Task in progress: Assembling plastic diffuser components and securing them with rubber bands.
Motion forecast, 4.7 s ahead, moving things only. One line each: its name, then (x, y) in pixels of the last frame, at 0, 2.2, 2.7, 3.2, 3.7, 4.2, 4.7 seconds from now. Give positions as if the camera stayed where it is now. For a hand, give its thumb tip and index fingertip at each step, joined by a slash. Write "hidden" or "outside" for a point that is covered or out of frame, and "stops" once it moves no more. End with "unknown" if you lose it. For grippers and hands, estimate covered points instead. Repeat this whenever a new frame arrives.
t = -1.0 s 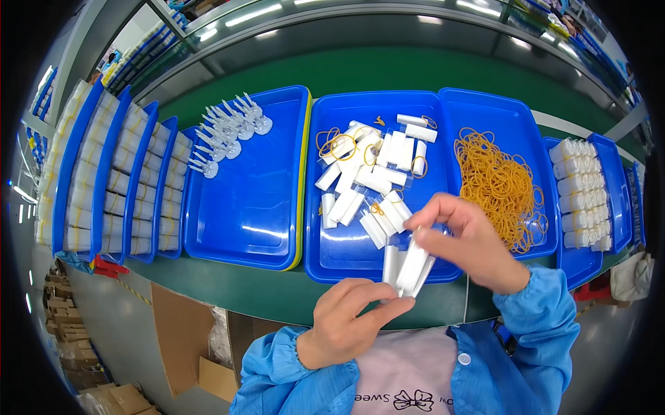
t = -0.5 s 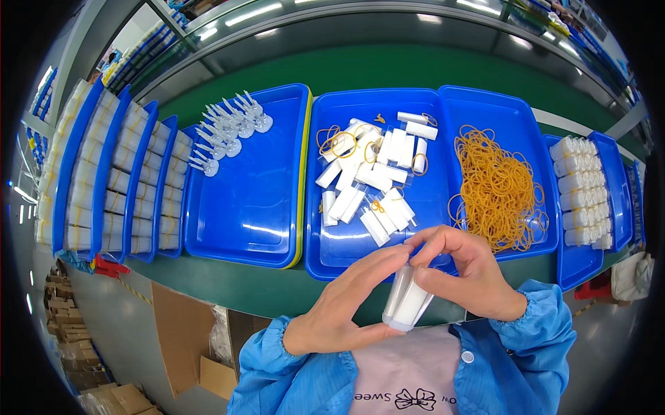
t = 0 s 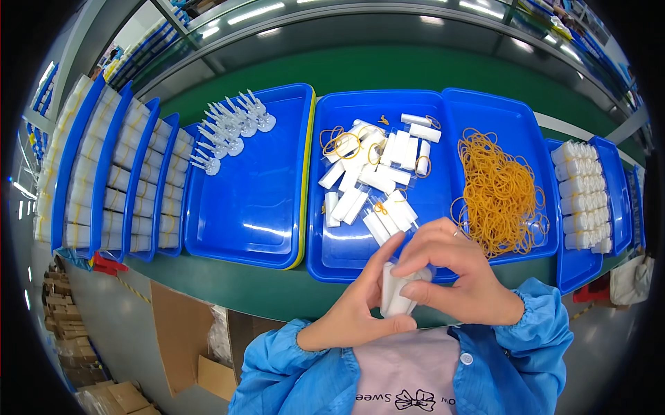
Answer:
bundle of white cartridges on a round base: (401, 290) (390, 279) (403, 274) (597, 267) (594, 249) stops
left hand: (416, 319)/(397, 234) (399, 278)/(381, 211) (420, 288)/(390, 212) (316, 244)/(317, 208) (303, 236)/(308, 211) (303, 233)/(308, 211) (308, 233)/(317, 214)
right hand: (413, 279)/(409, 266) (402, 297)/(401, 271) (399, 297)/(412, 268) (592, 273)/(607, 263) (593, 249)/(606, 243) (594, 252)/(610, 249) (587, 254)/(607, 248)

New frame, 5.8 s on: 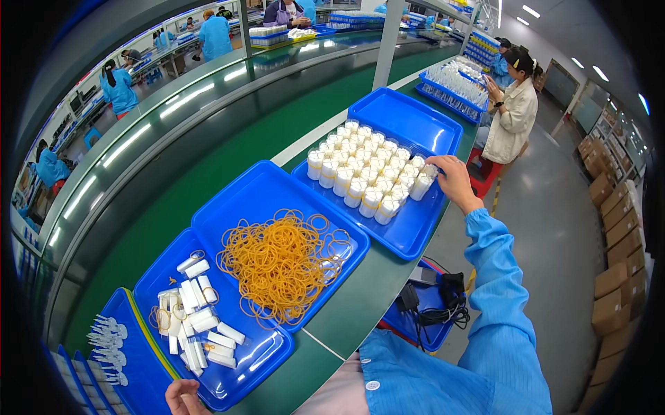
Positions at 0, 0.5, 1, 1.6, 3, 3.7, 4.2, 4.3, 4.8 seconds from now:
white cartridge in clear casing: (220, 359) (220, 359) (220, 359) (220, 359) (220, 359) (220, 359) (220, 359) (220, 359) (233, 366)
left hand: (184, 394)/(182, 383) (184, 394)/(182, 383) (183, 392)/(180, 382) (183, 396)/(181, 386) (183, 397)/(181, 387) (181, 400)/(178, 390) (168, 400)/(157, 391) (161, 393)/(149, 384) (146, 359)/(136, 347)
right hand: (443, 175)/(429, 162) (443, 173)/(429, 162) (448, 181)/(432, 171) (450, 185)/(437, 163) (439, 169)/(436, 159) (447, 176)/(436, 165) (352, 275)/(338, 257) (290, 344)/(266, 329) (247, 364)/(221, 354)

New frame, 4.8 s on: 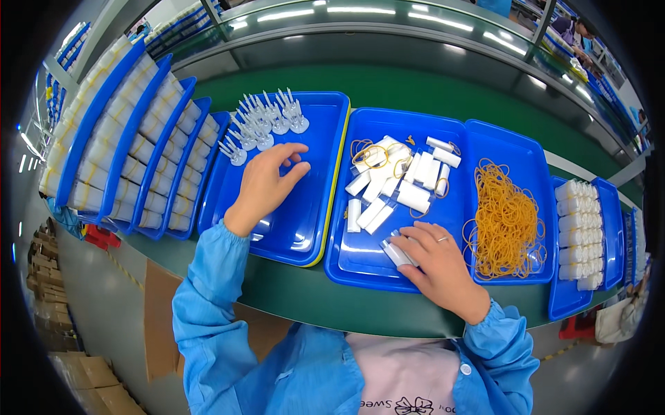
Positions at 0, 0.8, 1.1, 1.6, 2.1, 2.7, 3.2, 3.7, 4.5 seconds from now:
round plastic base with four prongs: (298, 123) (290, 112) (307, 135) (363, 282) (401, 310) (401, 314) (346, 280) (371, 304) (389, 300)
white cartridge in clear casing: hidden hidden (430, 231) (442, 238) (453, 251) (430, 292) (347, 245) (395, 282) (418, 280)
white cartridge in clear casing: (398, 257) (391, 261) (391, 261) (391, 261) (391, 261) (391, 261) (386, 253) (439, 214) (410, 270)
left hand: (303, 167)/(304, 149) (297, 115)/(293, 108) (310, 140)/(309, 125) (362, 285)/(359, 270) (397, 314)/(402, 300) (400, 318)/(399, 302) (348, 287)/(333, 273) (366, 305)/(370, 295) (381, 309)/(397, 297)
right hand: (405, 266)/(399, 238) (409, 262)/(400, 246) (414, 269)/(410, 260) (440, 248)/(443, 234) (470, 226)/(462, 222) (439, 265)/(439, 252) (391, 259)/(390, 230) (449, 208)/(443, 178) (423, 250)/(414, 233)

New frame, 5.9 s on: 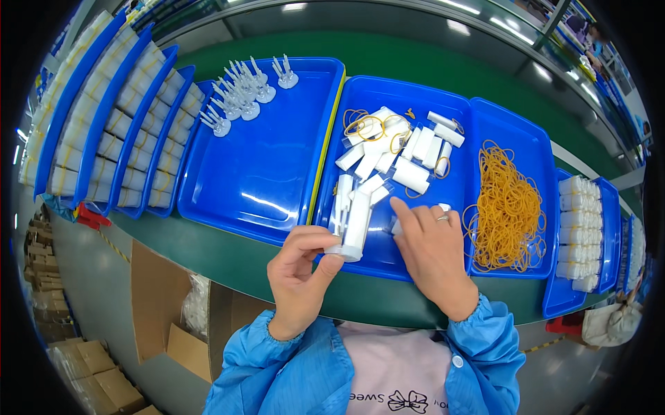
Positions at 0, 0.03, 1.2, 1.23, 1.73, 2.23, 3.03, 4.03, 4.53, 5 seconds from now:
round plastic base with four prongs: (344, 252) (345, 254) (385, 286) (384, 286) (370, 275) (390, 305) (391, 297) (370, 277) (357, 302) (356, 279)
white cartridge in clear casing: (359, 220) (361, 222) hidden hidden (390, 248) (418, 282) hidden hidden hidden hidden
white cartridge in clear casing: (400, 225) (400, 222) (412, 262) (412, 262) (364, 243) (391, 267) hidden hidden hidden hidden
white cartridge in clear casing: hidden hidden hidden hidden (423, 225) (430, 231) (408, 275) hidden hidden hidden
yellow rubber band: (422, 258) (422, 258) (422, 258) (422, 258) (422, 258) hidden hidden (409, 273) (407, 286) (407, 270)
left hand: (341, 257)/(336, 239) (342, 258)/(337, 241) (383, 280)/(383, 260) (381, 279)/(380, 261) (363, 278)/(370, 267) (371, 312)/(402, 302) (385, 303)/(370, 240) (406, 282)/(390, 227) (356, 253)/(397, 225) (387, 311)/(385, 231)
right hand: (403, 235)/(404, 202) (407, 231)/(408, 199) (417, 258)/(419, 226) (416, 259)/(417, 227) (442, 236)/(424, 208) (449, 219)/(445, 189) (414, 278)/(412, 241) (411, 275)/(419, 269) (447, 286)/(435, 288) (444, 252)/(449, 261)

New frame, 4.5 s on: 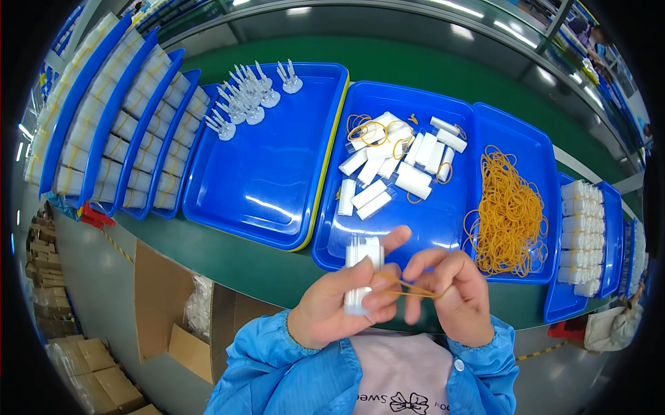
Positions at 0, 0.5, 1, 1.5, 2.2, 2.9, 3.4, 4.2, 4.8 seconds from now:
round plastic base with four prongs: (359, 305) (358, 283) (368, 279) (373, 295) (418, 280) (476, 279) (583, 311) (576, 288) (579, 290)
yellow rubber band: (407, 289) (408, 274) (411, 284) (413, 294) (411, 271) (467, 274) hidden hidden hidden
left hand: (358, 257)/(399, 230) (387, 314)/(387, 235) (396, 308)/(407, 265) (404, 300)/(414, 261) (427, 310)/(406, 224) (420, 318)/(405, 222) (235, 134)/(244, 127) (224, 120)/(231, 117) (228, 133)/(225, 117)
right hand: (447, 290)/(435, 292) (446, 257)/(450, 266) (408, 328)/(415, 315) (466, 304)/(445, 253) (416, 291)/(423, 268) (460, 296)/(484, 271) (581, 314)/(597, 307) (578, 291)/(591, 286) (495, 277)/(508, 255)

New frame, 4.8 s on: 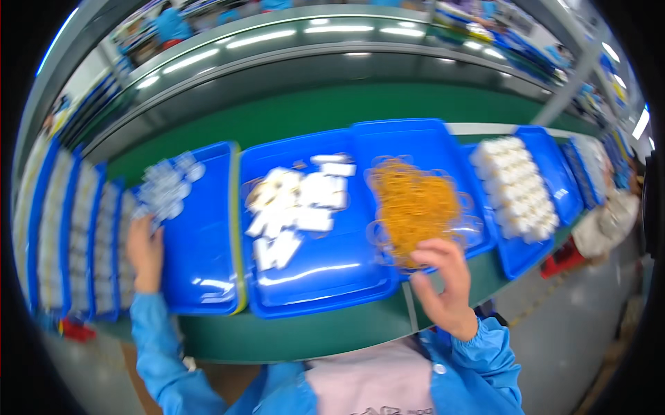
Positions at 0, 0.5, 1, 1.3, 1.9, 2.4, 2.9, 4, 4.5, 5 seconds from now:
round plastic base with four prongs: (149, 221) (175, 268) (225, 310) (251, 326) (322, 334) (323, 334) (289, 313) (299, 333) (305, 347) (308, 338)
white cartridge in clear casing: (315, 224) (315, 224) (311, 230) (329, 238) (359, 266) (356, 276) (285, 284) (319, 310) (326, 326) (325, 315)
white cartridge in clear casing: hidden hidden (311, 280) (311, 280) (311, 280) (311, 280) (311, 280) (314, 266) (326, 283) (313, 307)
white cartridge in clear casing: (263, 254) (264, 252) (291, 287) stops
left hand: (158, 230)/(152, 216) (173, 271)/(169, 262) (228, 314)/(217, 301) (252, 327)/(243, 322) (323, 335)/(322, 325) (322, 333)/(322, 324) (290, 317)/(277, 309) (299, 335)/(300, 328) (304, 346)/(309, 341) (301, 338)/(298, 327)
right hand: (420, 271)/(421, 249) (284, 277)/(262, 260) (321, 233)/(317, 219) (341, 254)/(337, 238) (366, 255)/(363, 233) (359, 270)/(359, 247) (320, 266)/(323, 250) (333, 244)/(321, 231) (331, 255)/(322, 248) (317, 286)/(309, 279)

